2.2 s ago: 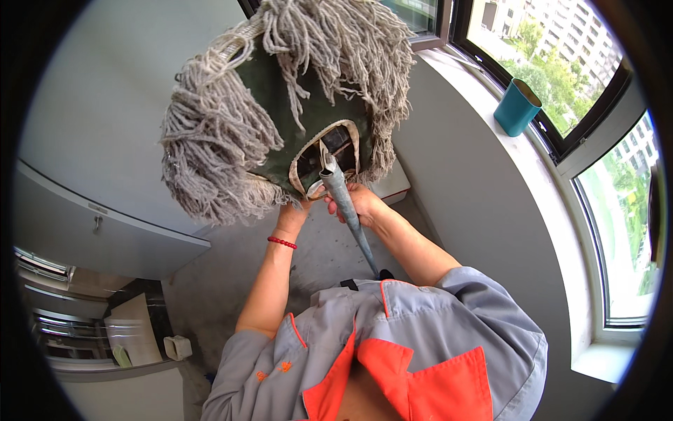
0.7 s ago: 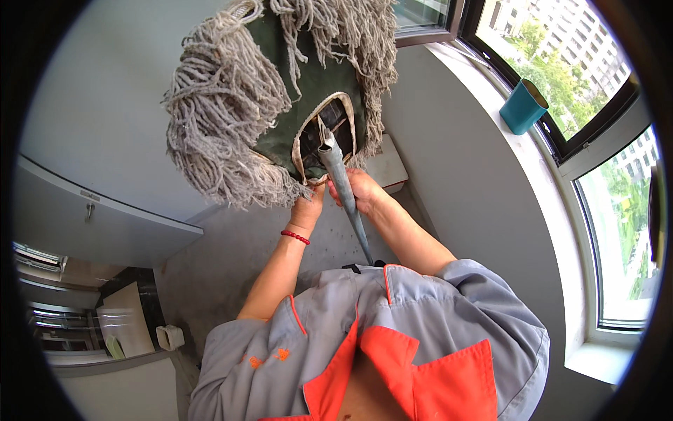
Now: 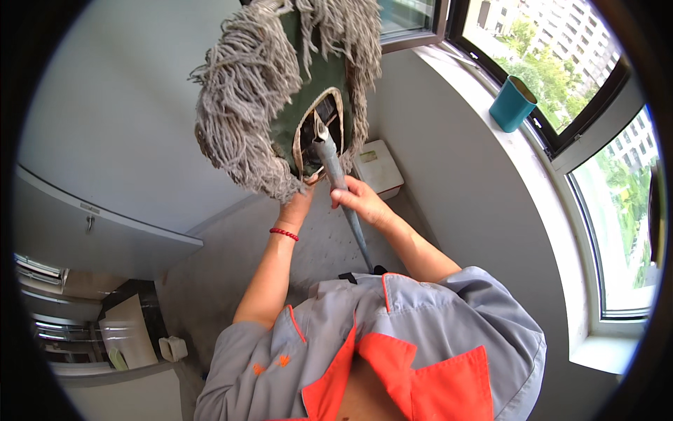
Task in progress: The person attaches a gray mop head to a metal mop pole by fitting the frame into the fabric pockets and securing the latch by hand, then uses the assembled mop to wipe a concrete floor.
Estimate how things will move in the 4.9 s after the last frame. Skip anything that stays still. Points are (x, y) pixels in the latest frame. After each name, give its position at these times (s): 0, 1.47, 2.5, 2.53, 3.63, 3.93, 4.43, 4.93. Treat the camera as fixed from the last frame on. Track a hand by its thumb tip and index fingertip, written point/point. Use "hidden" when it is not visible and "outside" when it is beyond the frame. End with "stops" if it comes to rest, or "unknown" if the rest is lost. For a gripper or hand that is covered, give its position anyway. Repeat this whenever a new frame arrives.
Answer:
gray fringed mop head: (292, 89) (365, 89) (343, 86) (344, 85) (404, 82) (405, 80) (391, 78) (389, 78)
metal mop pole: (346, 202) (389, 194) (357, 162) (357, 162) (381, 168) stops
left hand: (313, 178)/(309, 171) (368, 154)/(370, 137) (356, 145)/(360, 125) (356, 145)/(359, 125) (375, 158)/(380, 146) (378, 168)/(381, 154) (373, 162)/(378, 147) (367, 171)/(377, 157)
right hand: (333, 193)/(332, 194) (372, 177)/(368, 158) (352, 155)/(360, 134) (352, 155)/(361, 133) (370, 150)/(377, 136) (378, 154)/(389, 138) (374, 151)/(384, 137) (371, 158)/(380, 142)

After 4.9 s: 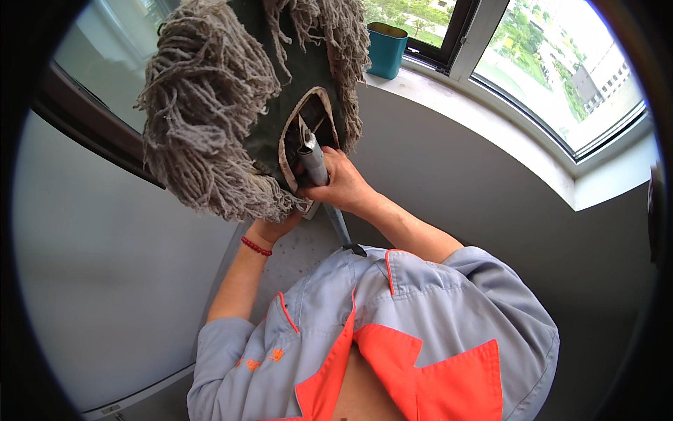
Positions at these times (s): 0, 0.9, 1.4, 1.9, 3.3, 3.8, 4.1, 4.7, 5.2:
gray fringed mop head: (263, 97) (279, 83) (340, 69) (349, 102) (336, 66) (352, 63) (347, 67) (345, 79) (339, 85)
metal mop pole: (327, 198) (324, 196) (350, 186) (361, 190) (355, 189) (361, 189) (359, 190) (354, 201) (347, 206)
left hand: (304, 202)/(304, 183) (289, 160)/(285, 158) (283, 174)/(278, 164) (233, 144)/(225, 139) (357, 7)/outside (307, 4)/outside (317, 6)/outside outside outside
right hand: (304, 194)/(301, 173) (306, 186)/(313, 174) (339, 154)/(335, 146) (355, 153)/(352, 153) (372, 21)/(376, 9) (403, 20)/(403, 19) (400, 21)/(403, 18) (381, 7)/(390, 1) outside

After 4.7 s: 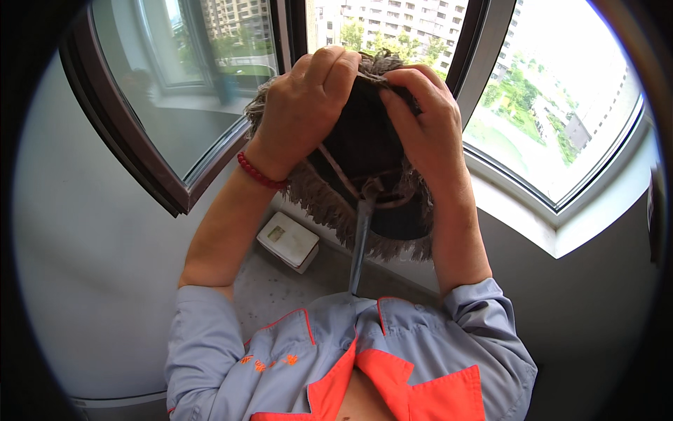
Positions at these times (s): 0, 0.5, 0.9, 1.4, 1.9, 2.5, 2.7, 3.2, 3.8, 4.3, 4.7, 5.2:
gray fringed mop head: (360, 149) (355, 154) (355, 154) (343, 147) (340, 144) (328, 149) (324, 150) (328, 129) (339, 138) (332, 135) (315, 132) (326, 146)
metal mop pole: (360, 244) (354, 247) (354, 249) (336, 242) (335, 238) (324, 242) (322, 242) (332, 231) (342, 227) (330, 227) (327, 227) (338, 238)
left hand: (341, 73)/(348, 64) (349, 85)/(355, 70) (350, 85)/(355, 67) (347, 82)/(339, 76) (334, 69)/(328, 73) (332, 66)/(331, 62) (327, 63)/(326, 58) (332, 75)/(332, 67) (338, 77)/(345, 72) (349, 83)/(341, 83) (327, 76)/(322, 79) (330, 72)/(323, 78)
right hand: (390, 94)/(396, 89) (388, 85)/(395, 85) (394, 85)/(402, 84) (375, 96)/(369, 77) (358, 80)/(359, 76) (356, 89)/(358, 80) (355, 83)/(357, 77) (354, 78)/(347, 73) (353, 73)/(352, 69) (368, 101)/(363, 99) (361, 128)/(357, 122) (360, 104)/(349, 105)

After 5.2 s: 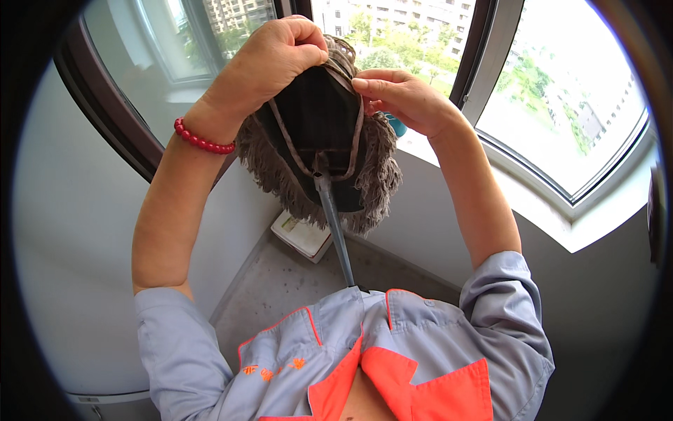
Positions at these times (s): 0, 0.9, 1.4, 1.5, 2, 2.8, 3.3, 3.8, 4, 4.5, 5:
gray fringed mop head: (320, 133) (313, 134) (316, 142) (315, 140) (343, 123) (338, 135) (323, 134) (325, 140) (317, 143) (314, 145) (328, 141)
metal mop pole: (335, 229) (334, 232) (335, 237) (333, 235) (353, 220) (356, 227) (333, 226) (341, 235) (333, 238) (334, 242) (336, 234)
left hand: (318, 54)/(312, 61) (305, 56)/(299, 63) (306, 59)/(299, 65) (301, 59)/(291, 65) (317, 85)/(313, 85) (311, 70)/(306, 75) (322, 45)/(312, 48) (321, 38)/(314, 41) (319, 43)/(312, 50) (315, 49)/(311, 54) (304, 65)/(303, 63)
right hand: (354, 86)/(344, 88) (345, 74)/(336, 80) (345, 76)/(338, 84) (339, 85)/(341, 89) (351, 97)/(360, 93) (345, 69)/(356, 79) (356, 64)/(366, 71) (334, 67)/(332, 70) (337, 55)/(328, 61) (334, 71)/(337, 73) (332, 79)/(337, 72)

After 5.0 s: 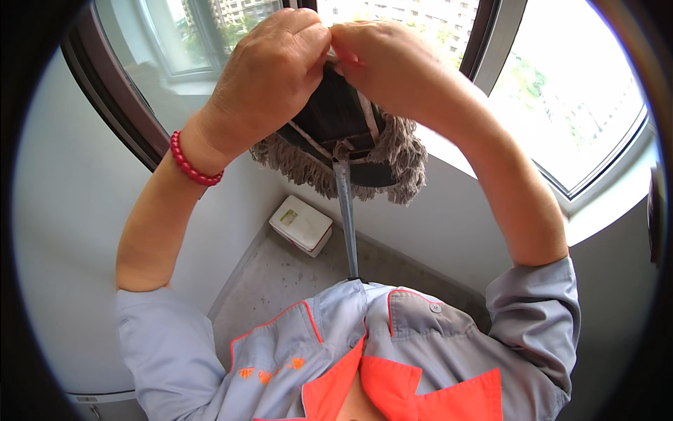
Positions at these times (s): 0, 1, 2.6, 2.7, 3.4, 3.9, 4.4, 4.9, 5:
gray fringed mop head: (341, 124) (331, 103) (296, 120) (298, 117) (325, 125) (331, 113) (345, 109) (340, 99) (342, 101)
metal mop pole: (347, 217) (347, 205) (317, 216) (318, 215) (333, 225) (337, 211) (352, 209) stops
left hand: (320, 48)/(321, 45) (334, 62)/(312, 38) (309, 69)/(313, 37) (312, 67)/(316, 34) (293, 71)/(281, 69) (301, 65)/(289, 74) (319, 75)/(308, 78) (333, 67)/(321, 41) (333, 58)/(318, 41)
right hand: (345, 64)/(350, 58) (366, 66)/(368, 65) (347, 84)/(365, 46) (338, 87)/(350, 45) (352, 72)/(355, 60) (341, 69)/(361, 48) (349, 59)/(363, 38) (358, 47)/(355, 34) (360, 33)/(357, 24)

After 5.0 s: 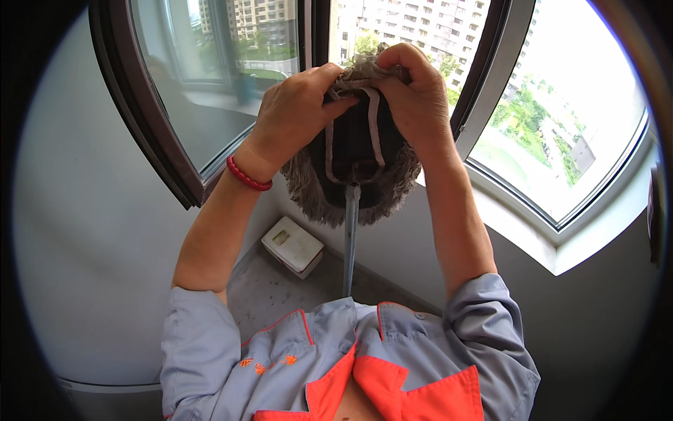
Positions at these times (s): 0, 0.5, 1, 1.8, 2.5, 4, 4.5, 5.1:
gray fringed mop head: (352, 139) (349, 144) (332, 143) (355, 122) (341, 134) (159, 394) (129, 385) (134, 397)
metal mop pole: (350, 240) (341, 244) (337, 241) (359, 227) (333, 256) (274, 356) (242, 387) outside
left hand: (348, 96)/(337, 78) (355, 100)/(342, 77) (335, 82)/(335, 68) (343, 104)/(338, 85) (323, 61)/(318, 49) unknown
right hand: (376, 76)/(375, 68) (375, 104)/(376, 73) (366, 96)/(374, 83) (372, 107)/(390, 89) (329, 263)/(329, 259) (264, 369)/(269, 365) (231, 400)/(236, 395) outside

